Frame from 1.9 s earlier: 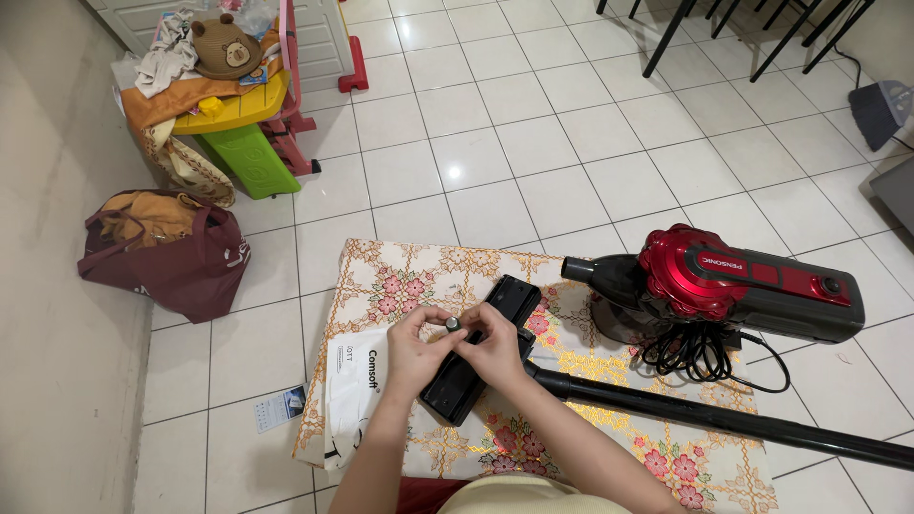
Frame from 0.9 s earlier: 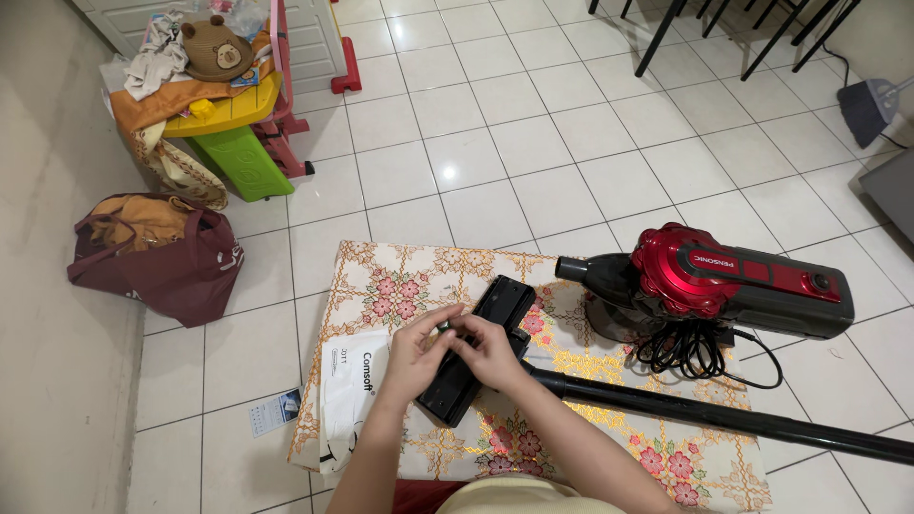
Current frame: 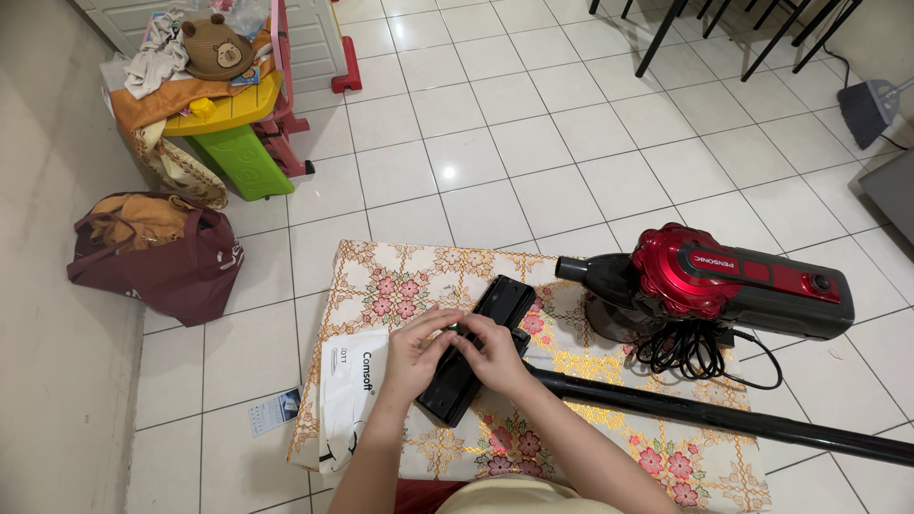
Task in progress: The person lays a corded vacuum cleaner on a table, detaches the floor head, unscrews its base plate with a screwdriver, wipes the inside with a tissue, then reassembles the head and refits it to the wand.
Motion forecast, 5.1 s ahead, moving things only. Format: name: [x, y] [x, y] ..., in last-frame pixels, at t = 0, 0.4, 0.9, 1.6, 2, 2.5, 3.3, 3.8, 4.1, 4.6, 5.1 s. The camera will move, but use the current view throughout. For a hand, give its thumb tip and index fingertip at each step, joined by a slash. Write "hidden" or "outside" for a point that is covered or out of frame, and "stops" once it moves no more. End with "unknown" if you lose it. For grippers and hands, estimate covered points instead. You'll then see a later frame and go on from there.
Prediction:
green-handled screwdriver: [448, 330] [446, 327] [450, 328] [450, 325] [445, 325] [417, 329] [402, 355] [412, 339] [401, 330] [441, 303] [423, 316]
black vacuum floor head with wand: [476, 353] [476, 353] [476, 353] [476, 353] [476, 353] [479, 349] [481, 347] [480, 349] [480, 351] [500, 372] [505, 376]
dark grey floor head base plate: [468, 353] [468, 353] [468, 353] [468, 353] [468, 353] [468, 353] [468, 353] [468, 353] [468, 353] [491, 370] [496, 374]
left hand: [453, 333]/[458, 316] [455, 331]/[449, 315] [458, 328]/[448, 316] [465, 328]/[450, 308] [454, 328]/[446, 307] [406, 310]/[387, 314] [449, 362]/[459, 356] [453, 337]/[453, 331] [437, 314]/[441, 310] [460, 306]/[457, 293] [430, 286]/[422, 257]
right hand: [452, 338]/[454, 320] [454, 341]/[456, 324] [452, 337]/[458, 322] [450, 342]/[451, 328] [465, 336]/[456, 322] [476, 347]/[469, 345] [530, 345]/[529, 319] [532, 367]/[539, 342] [519, 393]/[532, 371] [544, 419]/[555, 389] [557, 395]/[570, 361]

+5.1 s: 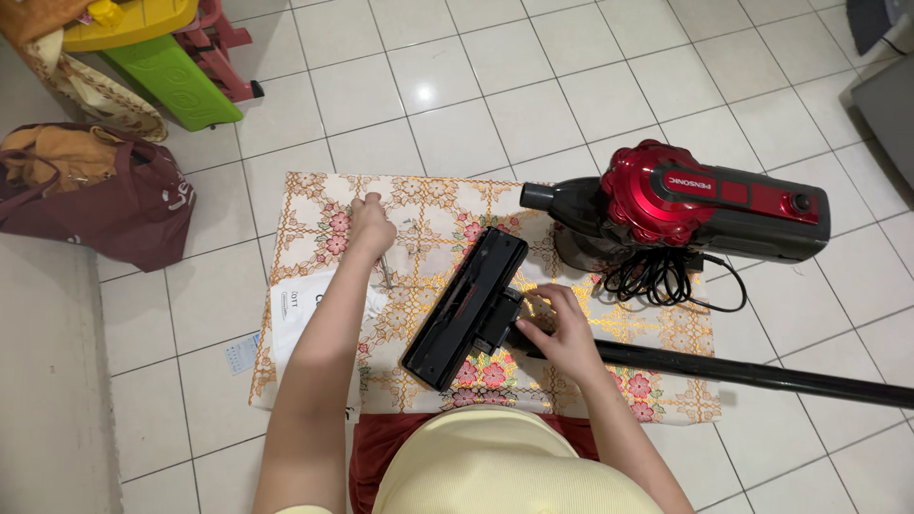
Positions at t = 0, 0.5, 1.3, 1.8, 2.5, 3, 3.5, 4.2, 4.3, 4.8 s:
green-handled screwdriver: [380, 251] [391, 237] [391, 237] [391, 237] [391, 237] hidden hidden [379, 220] [374, 219] [371, 240]
dark grey floor head base plate: [461, 306] [462, 306] [471, 305] [472, 304] [455, 291] [424, 250] [419, 256] stops
left hand: [386, 220]/[376, 188] [456, 282]/[448, 275] [508, 283]/[476, 250] [508, 276]/[481, 241] [473, 232]/[472, 228] [425, 199]/[426, 197] [423, 198]/[421, 200] [387, 236]/[383, 219] [380, 234]/[377, 220] [495, 255]/[500, 236]
right hand: [518, 325]/[532, 291] [490, 363]/[519, 277] [486, 360]/[515, 280] stops

